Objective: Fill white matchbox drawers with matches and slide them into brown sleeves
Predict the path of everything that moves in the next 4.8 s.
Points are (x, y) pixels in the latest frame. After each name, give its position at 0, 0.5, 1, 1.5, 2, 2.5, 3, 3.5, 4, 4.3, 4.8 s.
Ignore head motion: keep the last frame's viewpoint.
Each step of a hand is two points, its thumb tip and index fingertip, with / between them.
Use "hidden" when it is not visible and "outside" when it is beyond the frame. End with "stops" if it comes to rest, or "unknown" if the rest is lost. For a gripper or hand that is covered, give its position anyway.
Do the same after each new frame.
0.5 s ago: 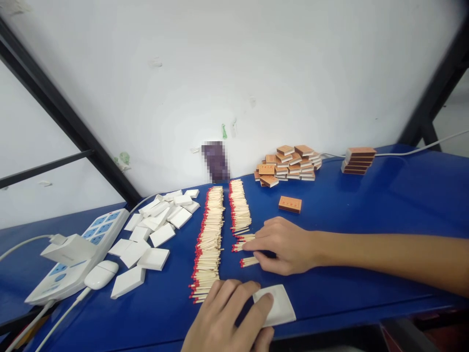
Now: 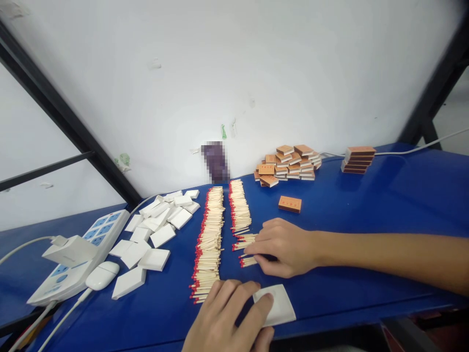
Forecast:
right hand: (258, 258)/(257, 262) (259, 257)/(263, 262) (260, 258)/(264, 264) (259, 265)/(253, 271) (256, 266)/(252, 270) (257, 258)/(248, 259) (254, 256)/(248, 256) (255, 259)/(243, 257) (255, 263)/(240, 258) (255, 260)/(247, 259) (256, 256)/(258, 261)

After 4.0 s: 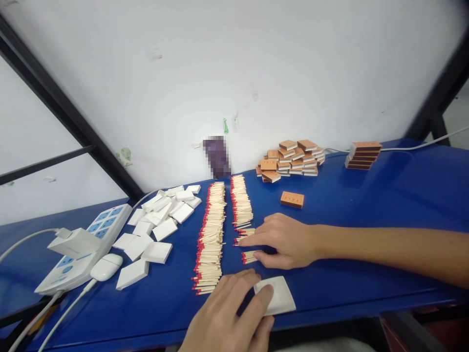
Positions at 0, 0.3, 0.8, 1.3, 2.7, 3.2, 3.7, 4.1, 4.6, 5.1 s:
right hand: (257, 256)/(242, 251) (257, 253)/(249, 253) (258, 250)/(260, 254) (258, 250)/(261, 255) (261, 260)/(254, 265) (260, 258)/(252, 263) (256, 255)/(245, 252) (253, 251)/(243, 247) (254, 252)/(248, 252) (259, 258)/(261, 259)

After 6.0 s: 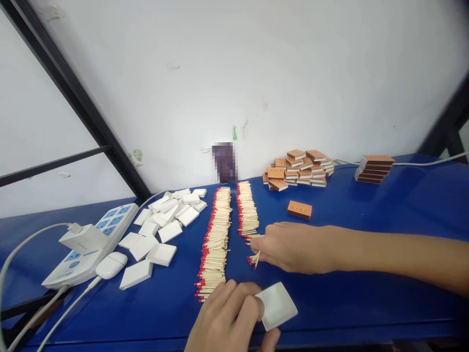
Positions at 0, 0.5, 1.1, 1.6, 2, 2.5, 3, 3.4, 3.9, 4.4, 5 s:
bunch of red-tipped matches: (255, 258) (255, 260) (262, 262) (267, 295) (271, 305) (272, 307) (278, 311) (279, 313) (274, 313) (281, 312) (281, 312)
left hand: (259, 319)/(258, 322) (261, 321)/(262, 317) (264, 319)/(264, 314) (261, 315)/(262, 301) (262, 313)/(267, 292) (263, 312)/(269, 294) (263, 317)/(271, 296) (265, 315)/(276, 310) (267, 317)/(271, 299) (265, 313)/(271, 301) (265, 314)/(269, 308)
right hand: (269, 256)/(270, 260) (281, 257)/(260, 255) (285, 262)/(272, 263) (282, 294)/(282, 292) (282, 301)/(292, 305) (284, 303)/(304, 308) (285, 299)/(296, 309) (291, 310)/(300, 314) (290, 312)/(307, 316) (273, 252)/(284, 255) (273, 243)/(281, 249)

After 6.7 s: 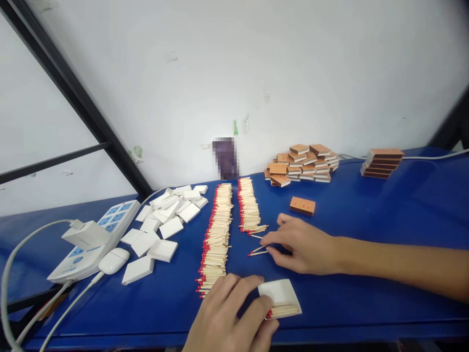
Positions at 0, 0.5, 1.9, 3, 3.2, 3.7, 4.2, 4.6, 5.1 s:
right hand: (271, 250)/(264, 255) (275, 254)/(256, 257) (272, 260)/(262, 261) (270, 251)/(260, 250) (270, 250)/(260, 248) (269, 249)/(259, 247) (269, 247)/(259, 241) (269, 251)/(260, 249) (268, 250)/(260, 249)

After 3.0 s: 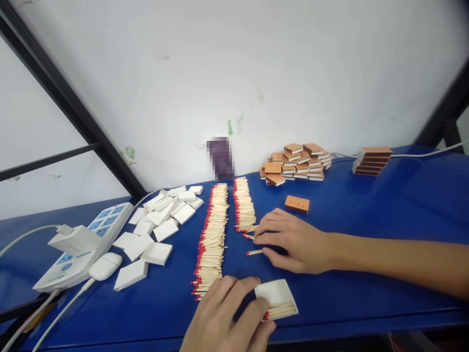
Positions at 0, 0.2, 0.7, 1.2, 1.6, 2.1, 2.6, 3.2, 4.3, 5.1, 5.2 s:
right hand: (265, 252)/(255, 250) (265, 250)/(255, 249) (264, 249)/(254, 247) (264, 247)/(255, 242) (264, 251)/(255, 250) (263, 250)/(255, 249) (265, 251)/(255, 250) (266, 258)/(258, 260) (266, 241)/(267, 247) (267, 242)/(256, 240) (267, 239)/(253, 233)

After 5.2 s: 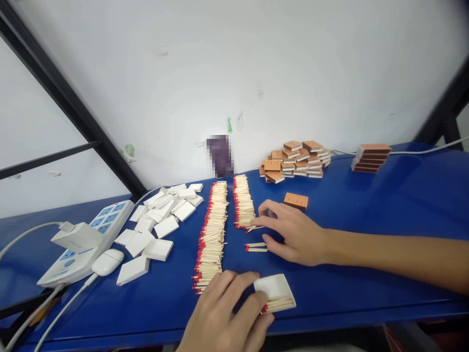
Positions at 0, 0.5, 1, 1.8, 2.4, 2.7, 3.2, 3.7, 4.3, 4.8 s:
right hand: (266, 235)/(252, 229) (266, 236)/(251, 231) (266, 236)/(258, 236) (262, 236)/(264, 244) (264, 238)/(252, 235) (266, 237)/(253, 230) (265, 237)/(251, 230) (265, 237)/(253, 231) (266, 235)/(256, 232) (262, 237)/(251, 229)

